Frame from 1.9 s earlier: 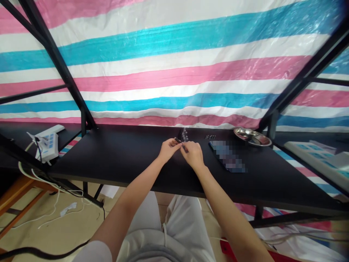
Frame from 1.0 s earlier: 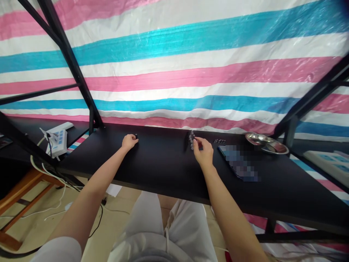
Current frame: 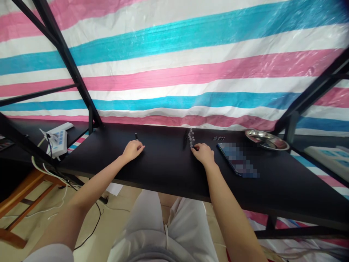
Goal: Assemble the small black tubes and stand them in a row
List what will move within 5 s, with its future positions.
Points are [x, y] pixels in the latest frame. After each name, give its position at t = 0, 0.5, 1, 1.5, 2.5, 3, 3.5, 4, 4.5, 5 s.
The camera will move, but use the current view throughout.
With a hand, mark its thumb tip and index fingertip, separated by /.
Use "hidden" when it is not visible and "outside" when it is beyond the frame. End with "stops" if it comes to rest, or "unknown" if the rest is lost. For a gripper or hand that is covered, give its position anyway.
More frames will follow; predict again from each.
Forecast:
small black tube: [184, 144] [184, 144] [177, 144] [159, 141] [163, 145] [164, 147] [165, 147] [164, 149] [166, 150] [167, 151]
small clear tube with silver collar: [193, 146] [193, 147] [194, 147] [192, 147] [178, 145] [179, 146] [179, 147] [176, 147] [174, 150] [172, 151]
left hand: [144, 146]/[143, 149] [182, 150]/[186, 139] [179, 146]/[179, 145] [161, 142]/[161, 140] [169, 144]/[169, 143] [171, 147]/[171, 145] [171, 147]/[171, 146] [169, 150]/[169, 147] [170, 151]/[170, 148] [171, 152]/[172, 149]
right hand: [192, 148]/[194, 147] [192, 147]/[193, 146] [192, 148]/[192, 147] [191, 147]/[191, 147] [180, 148]/[179, 149] [182, 149]/[182, 151] [182, 149]/[182, 151] [180, 148]/[181, 151] [177, 149]/[176, 151] [174, 152]/[175, 154]

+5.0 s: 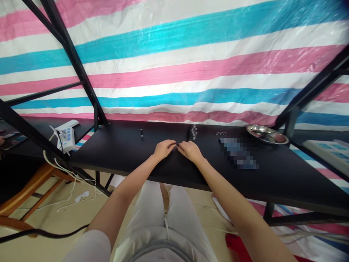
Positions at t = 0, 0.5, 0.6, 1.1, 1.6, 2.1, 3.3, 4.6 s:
small black tube: [173, 145] [149, 129] [147, 132] stops
small black tube: hidden hidden hidden hidden [190, 136] [190, 136] [165, 139] [166, 139]
small clear tube with silver collar: [177, 145] [149, 134] [146, 135] stops
small clear tube with silver collar: hidden hidden hidden hidden [195, 137] [195, 137] [195, 137] [181, 137]
left hand: [175, 146]/[176, 144] [149, 129]/[149, 127] [146, 131]/[147, 129] [145, 132]/[145, 130] [146, 132]/[145, 130] [155, 126]/[157, 121] [169, 138]/[168, 139] [169, 139]/[169, 139]
right hand: [178, 146]/[179, 148] [181, 148]/[180, 145] [181, 147]/[180, 145] [182, 146]/[181, 145] [182, 146]/[181, 146] [189, 143]/[188, 143] [187, 143]/[191, 138] [188, 135]/[187, 138]

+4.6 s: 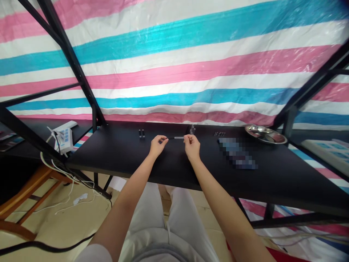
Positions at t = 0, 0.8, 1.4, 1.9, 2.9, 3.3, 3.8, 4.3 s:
small black tube: [164, 139] [167, 142] [148, 131] stops
small black tube: hidden hidden hidden hidden [188, 132] [188, 132] [178, 135] [163, 138]
small clear tube with silver collar: [179, 138] [178, 142] [149, 135] stops
left hand: [167, 139]/[167, 139] [173, 143]/[172, 141] [147, 130]/[149, 130] [146, 131]/[147, 130] [167, 133]/[170, 126] [185, 139]/[190, 128] [179, 136]/[180, 135] [166, 138]/[166, 137]
right hand: [186, 136]/[185, 138] [179, 140]/[178, 141] [178, 144]/[175, 142] [178, 144]/[175, 142] [186, 142]/[183, 139] [190, 145]/[190, 140] [186, 143]/[190, 138] [184, 138]/[189, 134]

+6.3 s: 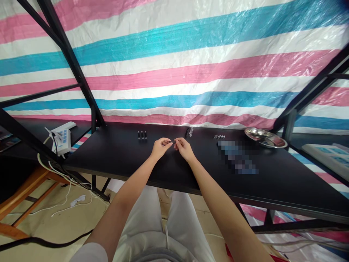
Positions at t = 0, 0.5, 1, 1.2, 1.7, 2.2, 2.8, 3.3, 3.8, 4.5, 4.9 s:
small black tube: [167, 143] [158, 133] [150, 134] stops
small black tube: hidden hidden [187, 133] [187, 133] [187, 133] [187, 133] [187, 133] [184, 133] [164, 137] stops
small clear tube with silver collar: [174, 143] [158, 137] [150, 138] stops
small clear tube with silver collar: hidden hidden [191, 134] [191, 134] [191, 134] [191, 134] [191, 134] [191, 134] [191, 134] [187, 132] [177, 136]
left hand: [172, 144]/[171, 141] [160, 136]/[159, 133] [151, 135]/[149, 132] [151, 135]/[149, 133] [149, 135]/[149, 133] [155, 130]/[155, 128] [182, 137]/[188, 127] [184, 135]/[184, 135] [168, 136]/[167, 138] stops
right hand: [176, 140]/[174, 141] [176, 142]/[174, 139] [176, 144]/[174, 141] [176, 144]/[174, 141] [177, 145]/[173, 141] [177, 144]/[174, 141] [189, 144]/[193, 136] [188, 143]/[192, 136] [184, 139]/[189, 135] [183, 138]/[183, 134] [184, 135]/[182, 135]

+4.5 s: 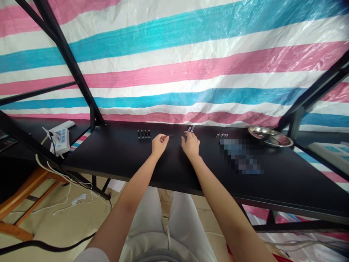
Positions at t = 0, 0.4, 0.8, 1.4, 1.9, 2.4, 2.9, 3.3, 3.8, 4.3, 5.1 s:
small black tube: [164, 138] [165, 137] [166, 139] [167, 141] [168, 142] [168, 142] [169, 137] [154, 132] stops
small clear tube with silver collar: [189, 131] [178, 135] [179, 136] [177, 140] [177, 140] [176, 140] [174, 140] [154, 136] stops
left hand: [168, 137]/[167, 138] [169, 137]/[168, 138] [170, 138]/[169, 138] [173, 142]/[172, 141] [172, 143]/[171, 141] [172, 143]/[172, 141] [170, 138]/[170, 137] [154, 132]/[154, 131] [154, 133]/[153, 132] [152, 134]/[153, 132] [173, 142]/[176, 139]
right hand: [184, 137]/[184, 133] [185, 134]/[183, 135] [185, 134]/[183, 135] [179, 138]/[178, 139] [178, 139]/[177, 139] [178, 139]/[177, 140] [181, 140]/[179, 136] [181, 142]/[177, 140] [181, 142]/[177, 140] [180, 142]/[177, 140] [186, 140]/[183, 138]

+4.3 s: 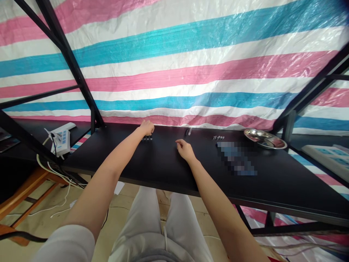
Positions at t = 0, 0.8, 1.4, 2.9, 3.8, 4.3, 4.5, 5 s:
small black tube: [187, 132] [187, 132] [187, 132] [165, 138] [167, 139] [155, 136] stops
small clear tube with silver collar: [190, 132] [190, 132] [190, 132] [171, 140] [169, 141] [155, 138] stops
left hand: [150, 135]/[152, 134] [171, 144]/[174, 141] [169, 144]/[173, 142] [166, 139]/[166, 138] [169, 141]/[167, 139] [148, 134]/[152, 137] [149, 135]/[152, 138] [163, 140]/[165, 140]
right hand: [178, 144]/[175, 142] [183, 142]/[181, 140] [186, 137]/[191, 135] [173, 142]/[171, 141] [169, 143]/[168, 141] [155, 140]/[156, 141] [155, 139]/[156, 141] [165, 144]/[165, 140]

